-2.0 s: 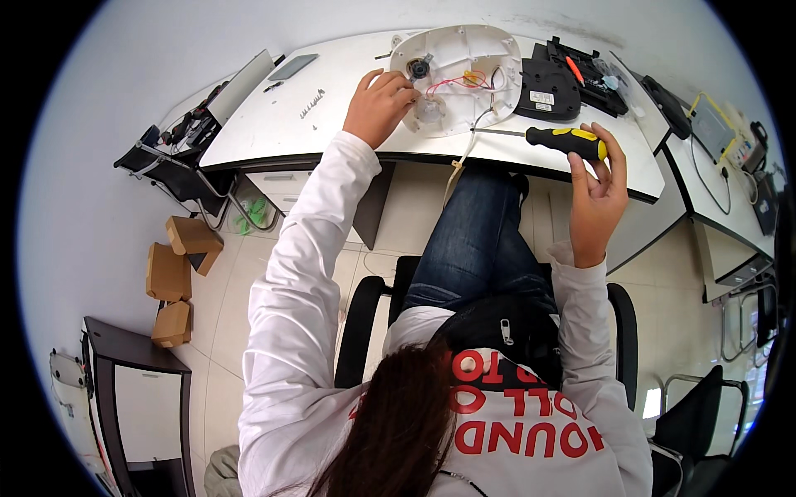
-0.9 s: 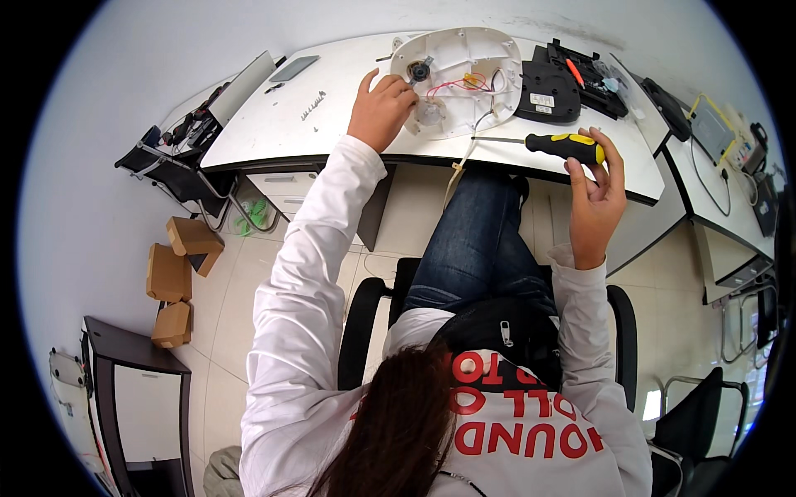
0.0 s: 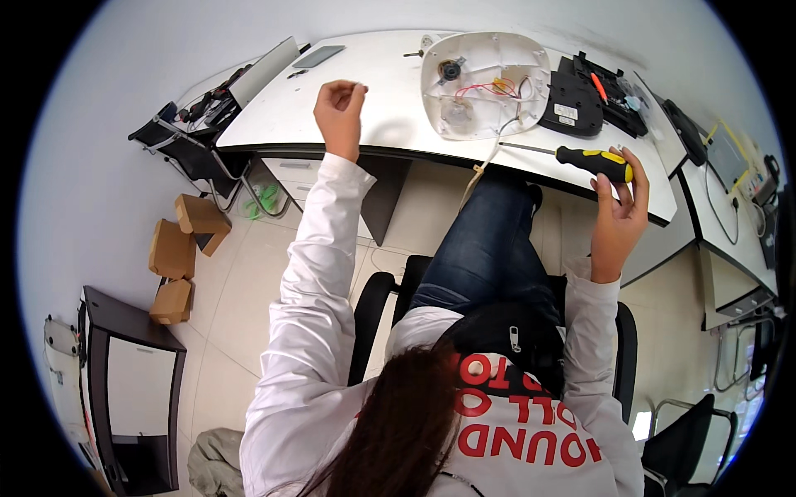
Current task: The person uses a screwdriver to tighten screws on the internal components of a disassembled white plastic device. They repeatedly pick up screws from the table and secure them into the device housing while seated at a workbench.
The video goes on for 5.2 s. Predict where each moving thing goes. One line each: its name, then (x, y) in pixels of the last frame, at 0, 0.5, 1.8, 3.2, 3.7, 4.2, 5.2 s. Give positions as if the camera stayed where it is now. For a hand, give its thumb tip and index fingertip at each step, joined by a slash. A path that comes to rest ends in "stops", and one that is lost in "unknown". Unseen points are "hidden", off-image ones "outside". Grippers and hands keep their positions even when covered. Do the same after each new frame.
black and yellow screwdriver: (577, 158) (585, 157) (591, 142) (523, 228) (523, 230) (521, 228) (521, 209)
left hand: (362, 89)/(353, 86) (277, 149)/(273, 149) (303, 267)/(312, 269) (395, 315)/(382, 301) (394, 317)/(383, 304) (386, 340)/(376, 324) (357, 426)/(349, 403)
right hand: (600, 175)/(622, 148) (612, 174)/(634, 151) (637, 161)/(648, 144) (564, 201)/(548, 213) (561, 206)/(554, 216) (566, 200)/(555, 209) (560, 183)/(549, 190)

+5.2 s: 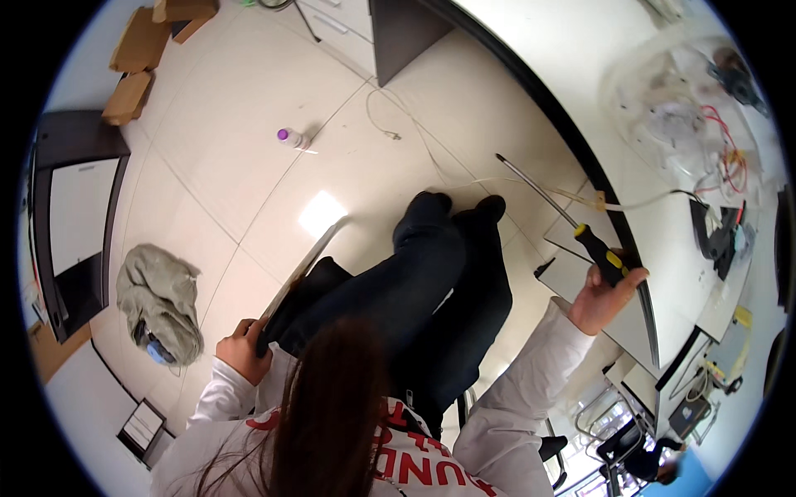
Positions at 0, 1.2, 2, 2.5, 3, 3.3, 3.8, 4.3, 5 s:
black and yellow screwdriver: (585, 235) (532, 245) (364, 106) (364, 119) (360, 123) (355, 134) (297, 99) outside outside
left hand: (267, 351)/(265, 319) (267, 349)/(262, 318) (259, 382)/(255, 359) (272, 370)/(260, 347) (270, 344)/(262, 322) (269, 331)/(260, 310) (286, 314)/(275, 294) (288, 336)/(275, 314) (296, 345)/(281, 315)
right hand: (646, 275)/(628, 251) (594, 262)/(580, 254) (355, 114)/(358, 111) (358, 125)/(361, 120) (359, 128)/(363, 122) (355, 138)/(355, 131) (294, 104)/(292, 95) outside outside

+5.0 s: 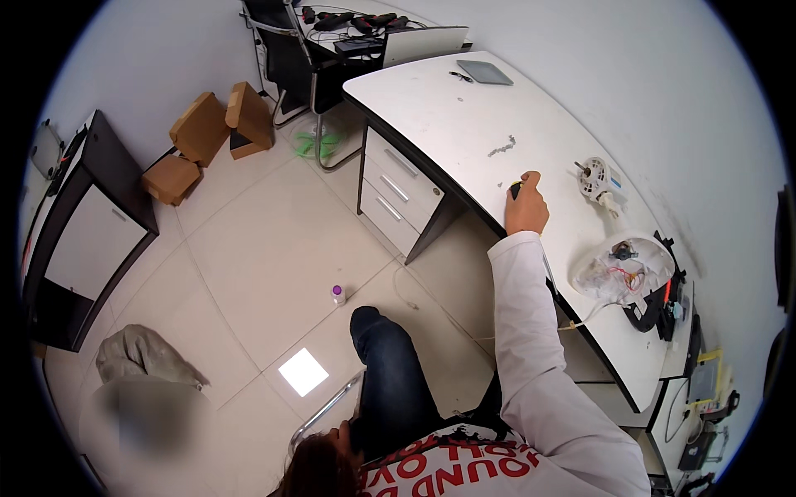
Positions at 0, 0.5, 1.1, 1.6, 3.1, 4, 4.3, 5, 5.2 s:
black and yellow screwdriver: (516, 191) (537, 230) (577, 194) (652, 338) hidden hidden hidden hidden hidden
left hand: (362, 452)/(351, 428) (363, 445)/(348, 425) (356, 443)/(344, 424) (355, 442)/(341, 424) (436, 378)/(430, 377) (451, 367)/(443, 362) (463, 373)/(456, 366) (488, 381)/(491, 367) (520, 284)/(518, 281)
right hand: (513, 192)/(527, 181) (510, 198)/(515, 184) (565, 173)/(575, 164) (677, 296)/(689, 292) (464, 468)/(466, 472) (470, 447)/(470, 454) (495, 446)/(496, 451) (517, 428)/(519, 425) (517, 426)/(518, 423)

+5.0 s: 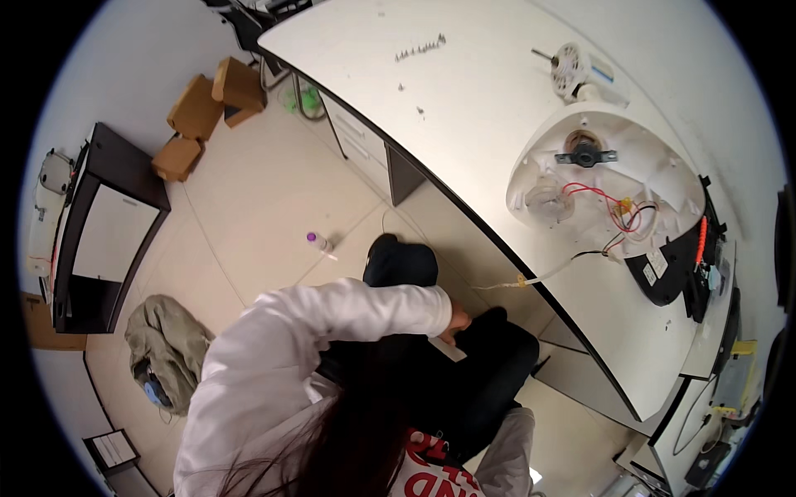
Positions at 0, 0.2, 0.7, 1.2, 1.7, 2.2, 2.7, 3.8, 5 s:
black and yellow screwdriver: hidden hidden (519, 438) (527, 434) hidden hidden hidden (616, 468) hidden
black office chair with armrests: (342, 363) (342, 363) (342, 363) (342, 363) (342, 363) (342, 363) (342, 363) (342, 363) (442, 394)
small silver screw: (420, 112) (420, 112) (435, 109) (440, 114) (386, 83) (397, 90) (394, 91) (404, 89) (404, 89)
left hand: (450, 344)/(459, 327) (444, 217)/(446, 214) (426, 107)/(431, 99) (431, 115)/(435, 106) (381, 81)/(379, 79) (392, 93)/(389, 88) (379, 100)/(384, 82) (411, 262)/(424, 246) (361, 320)/(368, 334)
right hand: (506, 403)/(511, 400) (505, 401)/(510, 397) (503, 398)/(505, 389) (506, 394)/(508, 385) (507, 394)/(508, 382) (511, 386)/(513, 375) (518, 381)/(525, 370) (660, 469)/(658, 464) (510, 457)/(507, 455)

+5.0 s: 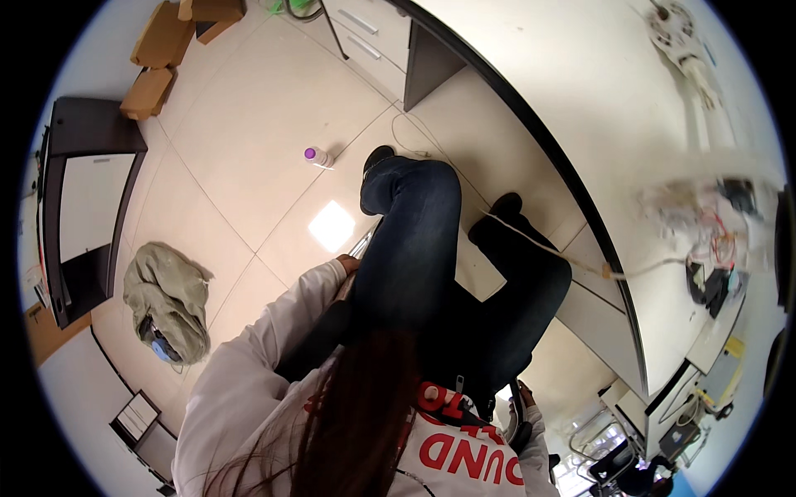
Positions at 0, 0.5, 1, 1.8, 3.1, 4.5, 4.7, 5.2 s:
black and yellow screwdriver: hidden hidden hidden hidden hidden (653, 363) (648, 356) (629, 348)
white plastic fan housing with wires: (703, 224) (703, 224) (703, 224) (703, 224) (703, 224) (721, 207) stops
black office chair with armrests: (454, 317) (454, 303) (447, 312) (496, 307) (490, 375) stops
left hand: (372, 250)/(380, 263) (361, 251)/(368, 261) (346, 254)/(348, 263) (383, 229)/(382, 238) (376, 162)/(373, 163) (658, 190)/(645, 135) (660, 192)/(650, 138) (661, 193)/(655, 139)
right hand: (524, 391)/(519, 386) (528, 374)/(524, 368) (517, 369)/(516, 359) (516, 378)/(514, 371) (532, 362)/(536, 357) (616, 427)/(645, 400) (607, 424)/(639, 400) (580, 407)/(615, 399)

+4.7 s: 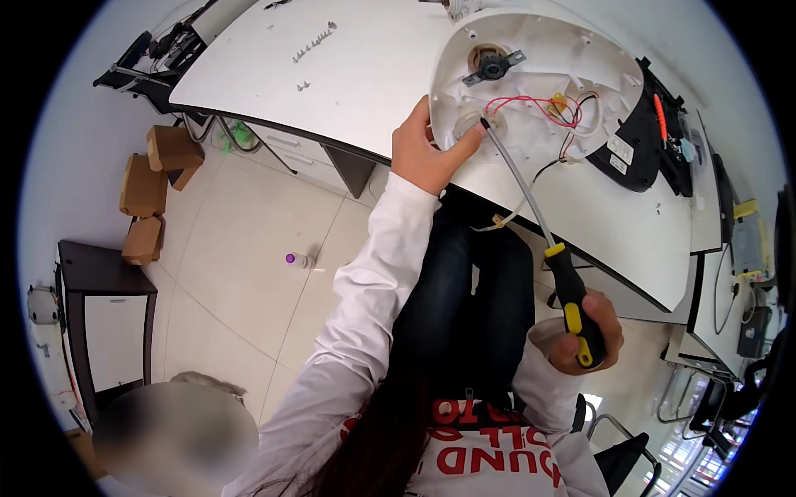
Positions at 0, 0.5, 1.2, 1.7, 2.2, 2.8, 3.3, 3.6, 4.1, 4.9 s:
black and yellow screwdriver: (556, 252) (543, 261) (538, 264) (536, 265) (529, 268) (538, 269) (531, 269) (533, 267) (542, 261) (556, 205)
white plastic fan housing with wires: (535, 89) (535, 89) (534, 89) (535, 89) (535, 87) (535, 85) (534, 86) (534, 87) (536, 86) (541, 64)
left hand: (480, 129)/(457, 103) (479, 129)/(459, 100) (479, 130)/(458, 98) (478, 129)/(457, 99) (479, 129)/(457, 99) (481, 129)/(459, 100) (481, 129)/(456, 100) (480, 129)/(455, 101) (481, 126)/(455, 102) (496, 95)/(466, 93)
right hand: (558, 338)/(590, 300) (528, 340)/(563, 314) (524, 333)/(557, 315) (524, 338)/(554, 317) (507, 344)/(559, 327) (501, 353)/(543, 377) (488, 384)/(522, 406) (504, 379)/(527, 414) (517, 363)/(564, 392) (534, 291)/(584, 301)

